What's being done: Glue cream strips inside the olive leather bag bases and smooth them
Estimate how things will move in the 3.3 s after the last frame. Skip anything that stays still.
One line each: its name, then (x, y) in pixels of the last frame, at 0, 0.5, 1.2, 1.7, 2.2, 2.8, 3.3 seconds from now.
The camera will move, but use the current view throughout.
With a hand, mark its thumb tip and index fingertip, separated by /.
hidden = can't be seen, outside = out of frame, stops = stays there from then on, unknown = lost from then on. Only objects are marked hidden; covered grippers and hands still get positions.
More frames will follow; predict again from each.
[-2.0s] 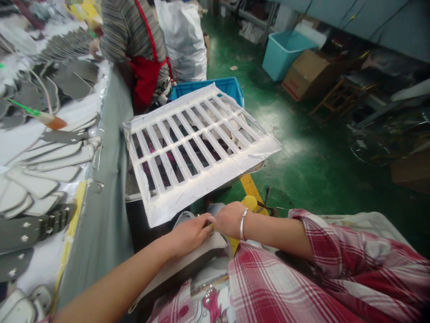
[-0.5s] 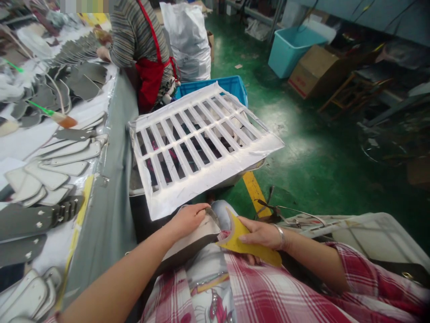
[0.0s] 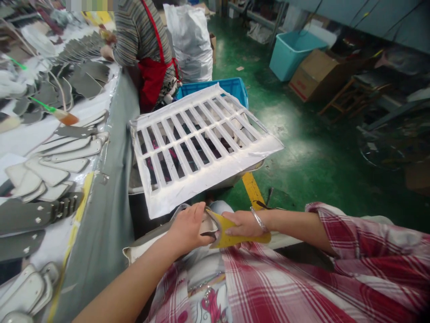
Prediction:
yellow plastic scraper: (232, 233) (224, 229) (208, 225) (222, 204) (219, 193) (217, 183) hidden
olive leather bag with cream bottom: (158, 244) (155, 238) (146, 238) (152, 251) (152, 251) (153, 248) (148, 249)
left hand: (210, 238)/(205, 204) (201, 234)/(203, 198) (194, 234)/(198, 200) (198, 241)/(200, 212) (198, 240)/(200, 211) (199, 240)/(196, 211) (201, 237)/(196, 209)
right hand: (226, 233)/(226, 229) (217, 228)/(220, 226) (206, 225)/(212, 224) (212, 198)/(212, 194) (205, 190)/(207, 189) (199, 183)/(202, 182) unknown

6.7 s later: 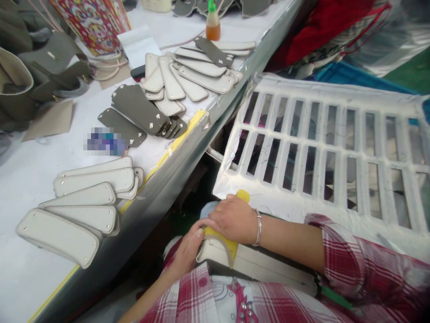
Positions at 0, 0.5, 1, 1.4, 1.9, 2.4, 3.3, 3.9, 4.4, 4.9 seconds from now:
yellow plastic scraper: (225, 238) (253, 255) (274, 275) (274, 273) (247, 261) (246, 283) outside outside (182, 307) (184, 285)
olive leather bag with cream bottom: hidden (238, 269) (241, 278) (244, 275) (237, 285) (223, 272) (251, 284) (251, 298) (248, 287) (251, 280)
right hand: (205, 221)/(217, 221) (232, 230)/(243, 231) (259, 243)/(270, 252) (258, 241)/(269, 247) (222, 245)/(244, 235) (251, 291)/(255, 280) (217, 307)/(218, 304) outside/(217, 318) (181, 301)/(185, 288) (185, 286)/(183, 271)

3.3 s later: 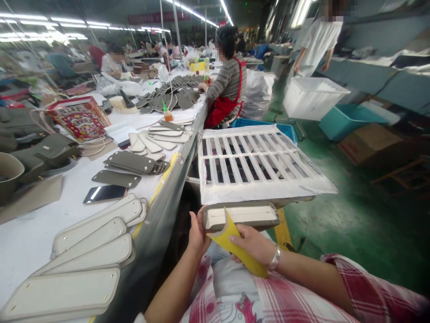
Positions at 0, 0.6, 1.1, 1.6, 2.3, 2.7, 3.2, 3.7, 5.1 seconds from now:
yellow plastic scraper: (235, 244) (238, 249) (211, 254) (207, 240) (215, 229) (218, 237) (221, 233) (273, 223) (293, 188)
olive leather bag with cream bottom: (241, 217) (241, 216) (239, 218) (239, 213) (241, 208) (243, 213) (244, 212) (243, 218) (244, 217)
left hand: (194, 212)/(208, 206) (195, 206)/(209, 204) (185, 212)/(205, 206) (195, 207)/(207, 204) (206, 203)/(210, 203) (223, 206)/(219, 201) (228, 201)/(220, 204) (197, 209)/(203, 207) (206, 222)/(206, 208)
right hand: (229, 236)/(230, 237) (231, 242)/(234, 247) (208, 244)/(208, 248) (207, 232)/(202, 241) (215, 222)/(210, 235) (215, 228)/(213, 239) (218, 229)/(215, 232) (275, 215)/(270, 218) (281, 191)/(277, 188)

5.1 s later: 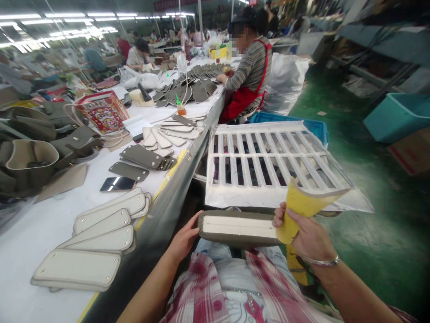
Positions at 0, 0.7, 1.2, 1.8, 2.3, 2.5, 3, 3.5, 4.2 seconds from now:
yellow plastic scraper: (300, 208) (200, 200) (190, 211) (195, 210) (206, 195) (212, 188) (204, 185) (313, 196) (307, 204)
olive leather bag with cream bottom: (241, 229) (228, 227) (221, 224) (227, 225) (227, 228) (230, 229) (231, 226) (247, 229) (235, 227)
left hand: (199, 228)/(202, 212) (196, 231)/(197, 210) (195, 229)/(196, 211) (195, 225)/(197, 210) (195, 222)/(198, 211) (195, 221)/(200, 211) (196, 212)/(204, 209) (245, 237)/(247, 215) (278, 247)/(277, 222)
right hand: (285, 209)/(281, 205) (190, 201)/(191, 206) (182, 214)/(182, 214) (186, 208)/(187, 210) unknown

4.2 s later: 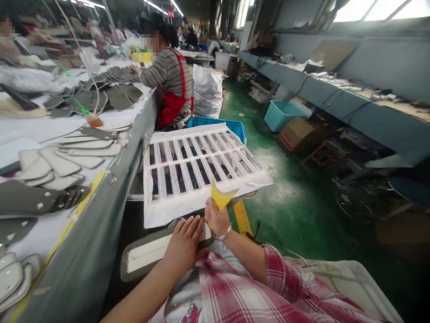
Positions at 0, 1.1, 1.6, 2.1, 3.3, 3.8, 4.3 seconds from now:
yellow plastic scraper: (221, 198) (224, 203) (227, 205) (208, 205) (131, 226) (79, 315) outside
olive leather bag with cream bottom: (159, 250) (158, 249) (161, 245) (164, 242) (182, 233) (174, 227) (174, 227)
left hand: (208, 247)/(205, 223) (209, 246)/(206, 220) (202, 254)/(198, 224) (197, 267)/(187, 229) (107, 275)/(111, 252) outside outside
right hand: (212, 197)/(210, 205) (216, 203)/(214, 210) (214, 210)/(212, 215) (185, 222)/(190, 226) (60, 265)/(70, 265) outside outside

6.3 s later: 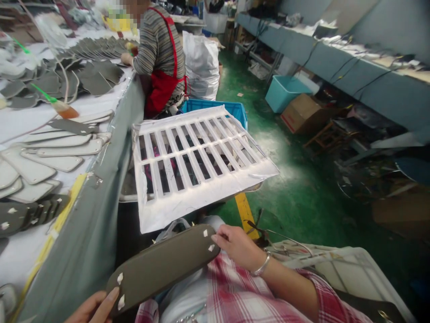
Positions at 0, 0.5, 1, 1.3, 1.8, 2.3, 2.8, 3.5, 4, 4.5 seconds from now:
olive leather bag with cream bottom: (175, 233) (175, 233) (175, 233) (175, 233) (174, 231) (171, 234) (173, 231) (167, 233) (157, 237) (161, 232)
olive and cream studded base panel: (165, 266) (161, 267) (177, 256) (172, 258) (173, 256) (159, 266) (161, 262) (156, 265) (165, 261) (170, 257)
right hand: (214, 236)/(220, 245) (214, 237)/(220, 245) (206, 237)/(217, 245) (202, 240)/(214, 246) (211, 236)/(218, 243) (216, 236)/(220, 243) (216, 236)/(222, 243) (213, 234)/(220, 241) (145, 295)/(135, 254) (126, 303)/(121, 260)

